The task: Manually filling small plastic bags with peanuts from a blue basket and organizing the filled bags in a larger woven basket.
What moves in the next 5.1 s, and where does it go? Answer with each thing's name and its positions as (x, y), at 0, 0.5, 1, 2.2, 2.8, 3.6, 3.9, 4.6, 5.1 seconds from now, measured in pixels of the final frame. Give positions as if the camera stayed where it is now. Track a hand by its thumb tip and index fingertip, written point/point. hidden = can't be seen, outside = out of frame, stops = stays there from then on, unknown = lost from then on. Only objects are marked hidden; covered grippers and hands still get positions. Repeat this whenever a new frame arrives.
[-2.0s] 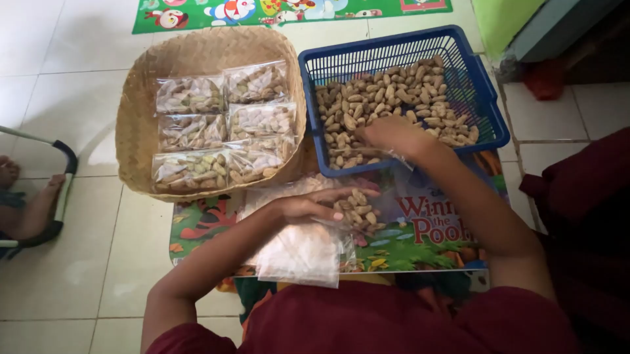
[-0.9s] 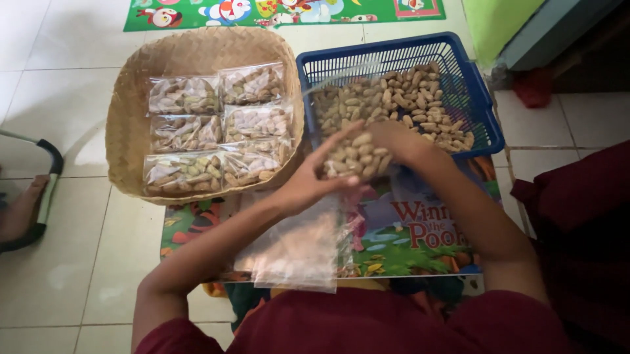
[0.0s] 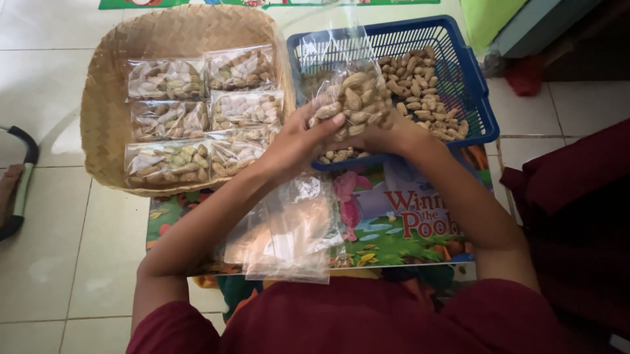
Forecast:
clear plastic bag of peanuts: (349, 94) (350, 87) (338, 99) (347, 98) (348, 102) (356, 109) stops
left hand: (346, 113)/(345, 89) (350, 117)/(344, 71) (343, 126)/(338, 79) (338, 132)/(336, 92) (333, 133)/(335, 83) (331, 134)/(332, 104) (331, 139)/(334, 110) (324, 138)/(331, 107) (327, 135)/(330, 111)
right hand: (335, 145)/(328, 115) (346, 137)/(361, 140) (353, 140)/(345, 124) (375, 118)/(367, 99) (376, 111)/(377, 86) (369, 136)/(361, 93) (369, 143)/(358, 101) stops

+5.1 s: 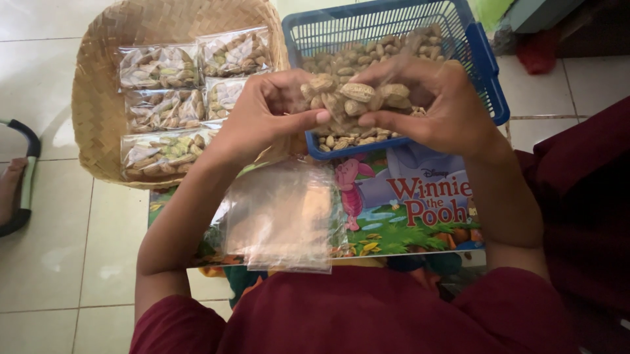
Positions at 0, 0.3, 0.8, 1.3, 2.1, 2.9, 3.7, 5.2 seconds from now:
clear plastic bag of peanuts: (354, 97) (355, 97) (354, 99) (350, 103) (353, 100) (362, 105) (360, 90) (347, 81)
left hand: (327, 122)/(329, 97) (329, 122)/(331, 100) (328, 122)/(331, 98) (337, 136)/(339, 97) (340, 136)/(341, 101) (330, 136)/(344, 109) (322, 116)/(327, 123) (309, 98)/(319, 88)
right hand: (367, 129)/(362, 81) (367, 126)/(362, 82) (363, 128)/(357, 83) (363, 130)/(357, 88) (366, 131)/(355, 81) (362, 132)/(360, 109) (385, 119)/(378, 83) (399, 105)/(387, 96)

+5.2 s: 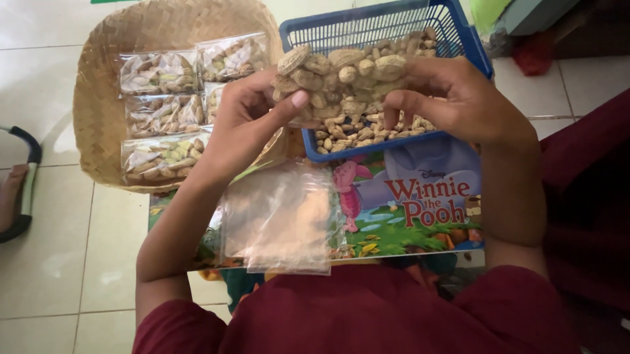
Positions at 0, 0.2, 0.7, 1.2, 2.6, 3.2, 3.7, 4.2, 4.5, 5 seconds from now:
clear plastic bag of peanuts: (341, 84) (338, 83) (342, 90) (345, 91) (347, 101) (344, 103) (347, 101) (348, 100) (346, 101) (355, 97)
left hand: (304, 101)/(313, 91) (299, 100)/(308, 95) (311, 110)/(323, 97) (314, 112)/(325, 102) (332, 133)/(331, 112) (317, 108)/(325, 109) (294, 117)/(327, 95) (288, 124)/(324, 87) (312, 135)/(329, 96) (308, 136)/(340, 107)
right hand: (392, 106)/(381, 98) (391, 105)/(378, 92) (369, 119)/(364, 93) (370, 116)/(365, 76) (349, 129)/(347, 79) (343, 130)/(341, 84) (353, 124)/(350, 73) (353, 122)/(350, 71) (353, 122)/(347, 70) (462, 54)/(456, 42)

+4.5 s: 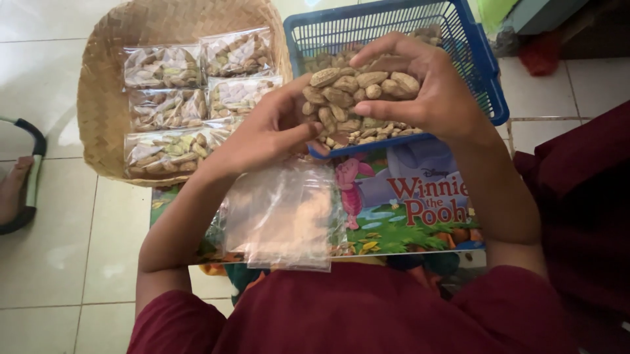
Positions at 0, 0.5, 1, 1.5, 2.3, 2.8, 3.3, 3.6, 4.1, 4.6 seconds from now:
clear plastic bag of peanuts: (356, 95) (365, 92) (382, 137) (379, 132) (328, 56) (347, 83) (344, 78) (342, 74) (341, 82) (343, 87)
left hand: (320, 129)/(339, 90) (316, 131)/(350, 102) (337, 155)/(366, 141) (344, 152)/(356, 139) (287, 70)/(300, 37) (334, 110)/(331, 88) (327, 113)/(327, 75) (320, 97)/(326, 68) (317, 97)/(327, 78) (325, 103)/(333, 86)
right hand: (362, 117)/(359, 65) (478, 50)/(472, 37) (389, 165)/(358, 137) (379, 162)/(371, 140) (401, 56)/(399, 20) (360, 103)/(357, 71) (370, 87)/(362, 52) (378, 81)/(369, 50) (395, 69)/(372, 45) (368, 85)/(362, 72)

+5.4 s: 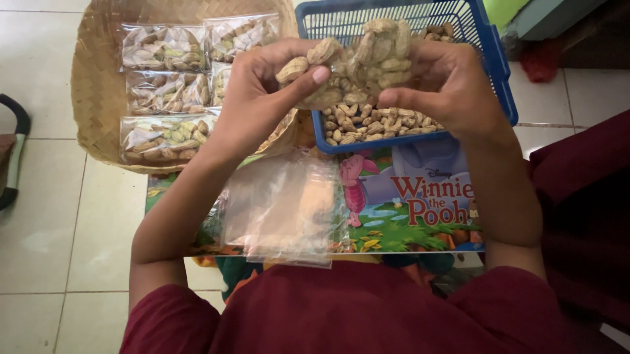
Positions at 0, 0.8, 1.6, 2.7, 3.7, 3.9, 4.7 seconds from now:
clear plastic bag of peanuts: (351, 65) (364, 62) (383, 60) (356, 104) (377, 95) stops
left hand: (325, 77)/(334, 53) (343, 90)/(346, 51) (355, 97)/(358, 83) (341, 77)/(359, 60) (313, 66)/(340, 38) (317, 77)/(337, 47) (327, 73)/(357, 50)
right hand: (383, 106)/(377, 59) (372, 104)/(381, 57) (382, 88)/(389, 63) (395, 70)/(378, 50) (426, 64)/(419, 51) (436, 63)/(429, 61) (453, 79)/(430, 72)

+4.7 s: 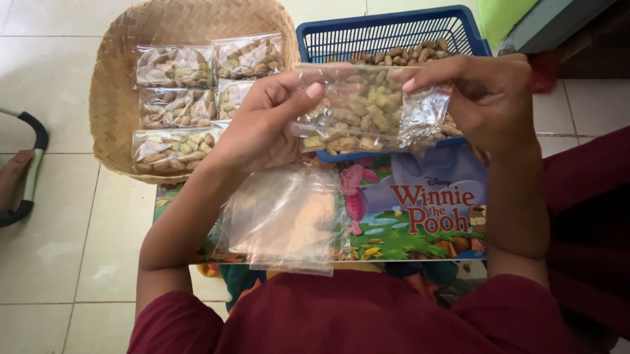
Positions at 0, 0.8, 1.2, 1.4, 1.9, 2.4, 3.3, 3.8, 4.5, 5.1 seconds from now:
clear plastic bag of peanuts: (370, 108) (365, 99) (364, 94) (364, 94) (372, 85) (332, 91) (371, 84) (363, 96) stops
left hand: (319, 92)/(348, 70) (317, 92)/(341, 68) (313, 86)/(333, 58) (315, 85)/(336, 60) (309, 78)/(319, 40) (331, 123)/(330, 36) (254, 87)/(350, 60) (343, 131)/(351, 93) (337, 124)/(338, 126) (336, 122)/(342, 95)
right hand: (441, 94)/(417, 88) (398, 110)/(390, 81) (397, 125)/(390, 64) (398, 117)/(390, 77) (409, 83)/(399, 56) (365, 152)/(347, 98) (411, 91)/(418, 73) (390, 123)/(396, 97) (392, 114)/(387, 88) (390, 119)/(388, 85)

